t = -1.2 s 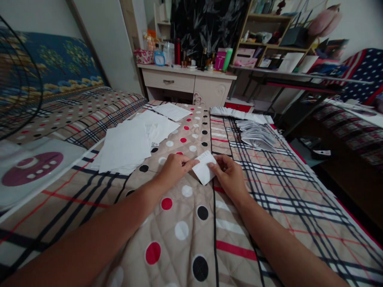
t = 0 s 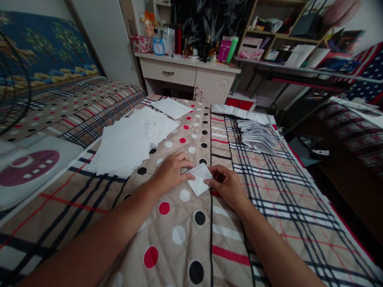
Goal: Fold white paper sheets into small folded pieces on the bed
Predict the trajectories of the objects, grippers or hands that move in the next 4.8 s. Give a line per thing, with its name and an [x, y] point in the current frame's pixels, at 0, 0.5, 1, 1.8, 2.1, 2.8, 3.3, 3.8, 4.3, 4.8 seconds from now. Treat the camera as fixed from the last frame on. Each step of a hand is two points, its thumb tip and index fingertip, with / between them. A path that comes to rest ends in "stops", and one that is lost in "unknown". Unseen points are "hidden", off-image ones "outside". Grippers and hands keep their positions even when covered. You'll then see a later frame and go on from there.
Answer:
left hand: [194, 177]/[195, 168] [193, 176]/[196, 181] [187, 178]/[195, 184] [190, 180]/[194, 184] [188, 180]/[194, 184] [189, 175]/[192, 176] [186, 174]/[192, 178] [183, 175]/[191, 181] [196, 182]/[190, 173] [197, 185]/[188, 180]
right hand: [206, 180]/[205, 172] [208, 180]/[204, 184] [211, 185]/[201, 185] [204, 186]/[198, 190] [205, 186]/[199, 190] [203, 186]/[197, 187] [204, 185]/[200, 187] [205, 187]/[200, 191] [206, 186]/[204, 183] [202, 185]/[208, 183]

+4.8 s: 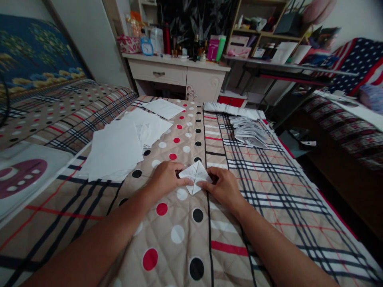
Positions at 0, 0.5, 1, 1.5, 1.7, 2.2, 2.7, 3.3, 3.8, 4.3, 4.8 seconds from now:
small folded white paper: [195, 177] [196, 176] [196, 168] [206, 166] [195, 158] [195, 183] [195, 179] [194, 187] stops
left hand: [193, 183]/[184, 179] [190, 175]/[184, 182] [183, 159]/[182, 167] [192, 171]/[197, 169] [191, 163]/[190, 162] [194, 173]/[191, 167] [195, 179]/[196, 171] [186, 178]/[192, 183] [185, 181]/[193, 189] [182, 181]/[193, 189] [180, 183]/[191, 190]
right hand: [199, 183]/[204, 180] [202, 179]/[203, 180] [206, 170]/[207, 172] [209, 166]/[215, 159] [208, 166]/[218, 154] [200, 183]/[200, 167] [199, 177]/[201, 177] [206, 180]/[197, 184] [205, 184]/[199, 192] [203, 185]/[199, 194] [206, 190]/[200, 195]

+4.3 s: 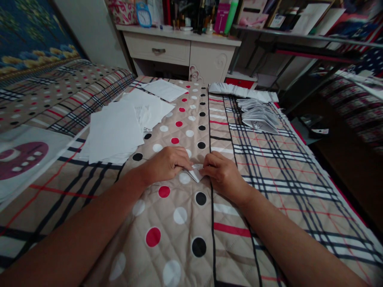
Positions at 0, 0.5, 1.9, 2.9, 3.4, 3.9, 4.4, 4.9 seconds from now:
small folded white paper: [196, 173] [196, 173] [200, 154] [199, 155] [201, 154] [201, 157] [206, 159] [200, 159]
left hand: [185, 165]/[196, 174] [182, 167]/[194, 174] [200, 156]/[201, 156] [198, 158]/[196, 155] [190, 155]/[199, 154] [198, 159]/[200, 162] [198, 156]/[201, 159] [197, 159]/[196, 157]
right hand: [207, 169]/[203, 178] [210, 174]/[203, 179] [209, 157]/[203, 156] [206, 157]/[203, 155] [207, 157]/[205, 154] [201, 162]/[200, 159] [203, 159]/[203, 159] [208, 158]/[208, 160]

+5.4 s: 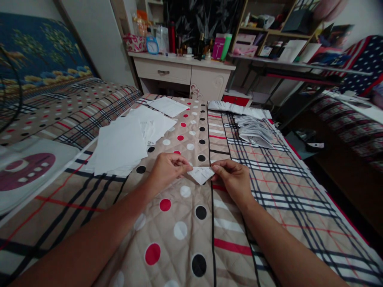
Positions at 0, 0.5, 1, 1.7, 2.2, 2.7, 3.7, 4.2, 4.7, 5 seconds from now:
small folded white paper: [201, 174] [195, 163] [199, 165] [200, 168] [200, 171] [206, 176] [201, 167] [199, 169] [199, 172] [198, 176]
left hand: [193, 167]/[189, 166] [201, 169]/[196, 167] [200, 166]/[190, 180] [196, 161]/[193, 173] [196, 165]/[193, 175] [204, 178]/[202, 169] [205, 177]/[193, 177] [203, 172]/[199, 166] [200, 168]/[199, 170] [199, 171]/[197, 175]
right hand: [211, 166]/[212, 167] [203, 168]/[205, 172] [204, 167]/[206, 174] [206, 166]/[203, 178] [204, 168]/[203, 172] [203, 170]/[206, 176] [207, 169]/[210, 178] [202, 169]/[206, 174] [201, 171]/[204, 171] [201, 173]/[204, 177]

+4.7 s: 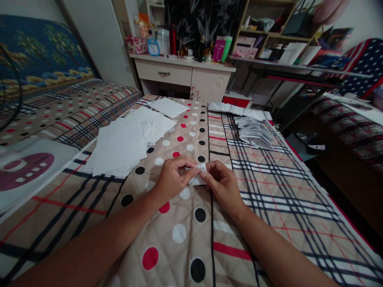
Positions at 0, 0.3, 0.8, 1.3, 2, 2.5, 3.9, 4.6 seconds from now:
small folded white paper: [198, 174] [197, 177] [202, 168] [196, 168] [198, 173] [192, 183] [204, 166] [198, 177]
left hand: [199, 169]/[198, 171] [199, 172]/[197, 177] [200, 166]/[199, 159] [198, 165]/[193, 168] [203, 169]/[197, 167] [200, 163]/[188, 178] [197, 159]/[189, 180] [200, 167]/[195, 176]
right hand: [201, 172]/[204, 173] [201, 174]/[203, 178] [210, 168]/[210, 175] [202, 171]/[206, 183] [202, 178]/[210, 190] [200, 185]/[215, 194] [201, 178]/[205, 193] [204, 170]/[205, 180]

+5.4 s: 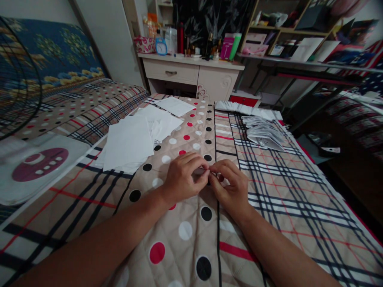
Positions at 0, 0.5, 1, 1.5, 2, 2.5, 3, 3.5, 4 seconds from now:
small folded white paper: [209, 171] [205, 166] [200, 163] [204, 165] [205, 165] [205, 167] [203, 170] [203, 177] [204, 173]
left hand: [206, 170]/[207, 170] [199, 165]/[200, 166] [184, 156]/[191, 155] [197, 173]/[194, 169] [198, 171]/[200, 166] [202, 170]/[200, 169] [203, 169]/[204, 165] [201, 166]/[195, 170] [204, 179]/[192, 168]
right hand: [212, 173]/[208, 173] [214, 169]/[210, 170] [218, 163]/[216, 163] [222, 163]/[223, 163] [210, 173]/[206, 166] [208, 172]/[209, 173] [207, 171]/[214, 173] [208, 169]/[208, 174] [206, 172]/[210, 166]

